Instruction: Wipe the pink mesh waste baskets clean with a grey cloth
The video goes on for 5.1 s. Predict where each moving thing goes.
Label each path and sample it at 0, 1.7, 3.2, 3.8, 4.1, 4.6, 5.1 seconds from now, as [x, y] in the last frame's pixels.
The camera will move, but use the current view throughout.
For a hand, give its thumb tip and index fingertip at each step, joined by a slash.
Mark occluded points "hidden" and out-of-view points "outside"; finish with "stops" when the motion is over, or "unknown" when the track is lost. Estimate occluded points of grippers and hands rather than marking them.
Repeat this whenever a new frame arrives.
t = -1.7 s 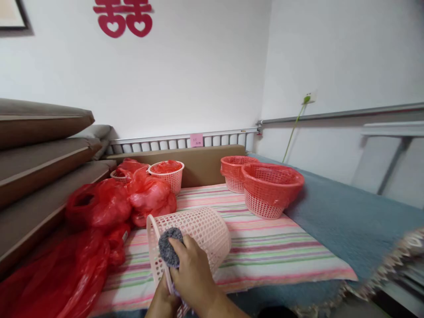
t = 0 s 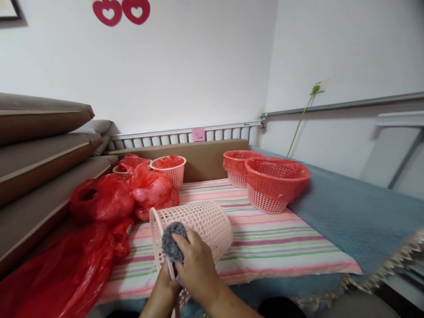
pale pink mesh waste basket: [194, 237] [197, 235] hidden [189, 245] [193, 236] [189, 248] [189, 234]
grey cloth: [174, 241] [180, 236] [173, 241] [219, 221] [172, 238] [225, 218] [171, 240]
left hand: [192, 268]/[184, 241] [195, 276]/[190, 249] unknown
right hand: [176, 260]/[169, 235] [184, 250]/[179, 229] [182, 253]/[176, 230] [219, 227]/[217, 214] [180, 252]/[175, 230] [229, 222]/[228, 211] [178, 254]/[172, 233]

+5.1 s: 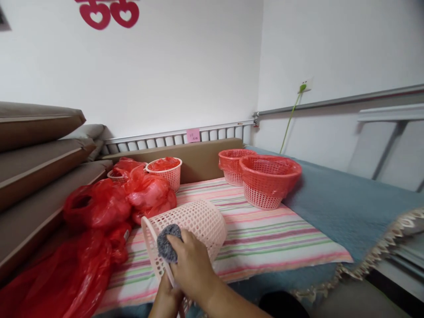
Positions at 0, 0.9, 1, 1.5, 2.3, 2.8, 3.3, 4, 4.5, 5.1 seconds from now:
pale pink mesh waste basket: [187, 236] [185, 237] [187, 238] [187, 241] [185, 241] [187, 243] [187, 240] [185, 244] [183, 247] [181, 241]
grey cloth: [168, 243] [169, 247] [178, 241] [183, 237] [188, 231] [224, 217] [182, 233] [180, 237] [218, 215] [167, 241]
left hand: [194, 274]/[185, 246] [188, 278]/[186, 261] [189, 278]/[185, 257] [194, 281]/[190, 254] [189, 265]/[179, 236] [193, 270]/[186, 247] [192, 276]/[187, 251] unknown
right hand: [176, 257]/[169, 236] [173, 268]/[167, 241] [186, 253]/[179, 233] [194, 250]/[187, 231] [197, 243]/[191, 224] [228, 221]/[225, 210] [192, 242]/[183, 226] [189, 250]/[184, 228] [223, 218]/[220, 208] [176, 252]/[169, 231]

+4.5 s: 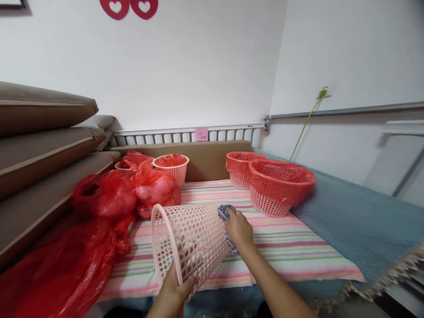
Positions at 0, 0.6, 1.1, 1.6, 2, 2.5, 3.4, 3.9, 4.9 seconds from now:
grey cloth: [226, 216] [176, 237] [224, 217] [181, 236] [225, 218] [179, 236] [225, 216] [206, 225] [184, 224]
left hand: [196, 266]/[185, 238] [195, 265]/[189, 242] [193, 258]/[175, 230] [197, 265]/[184, 235] [194, 249]/[182, 224] [197, 264]/[191, 243] [198, 274]/[191, 248] [197, 259]/[181, 230] [197, 271]/[192, 245]
right hand: [231, 220]/[228, 209] [185, 249]/[178, 228] [229, 224]/[226, 211] [190, 247]/[183, 226] [229, 226]/[226, 213] [184, 253]/[176, 228] [225, 218]/[224, 207] [210, 234]/[208, 219] [193, 233]/[187, 218]

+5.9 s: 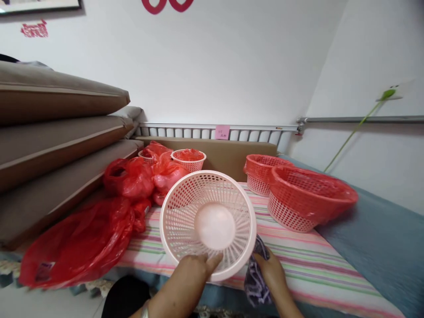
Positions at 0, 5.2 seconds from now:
pale pink mesh waste basket: [209, 225] [222, 243]
grey cloth: [256, 274] [191, 225]
left hand: [199, 273]/[224, 253] [184, 226]/[188, 198]
right hand: [254, 251]/[252, 243] [191, 230]/[191, 221]

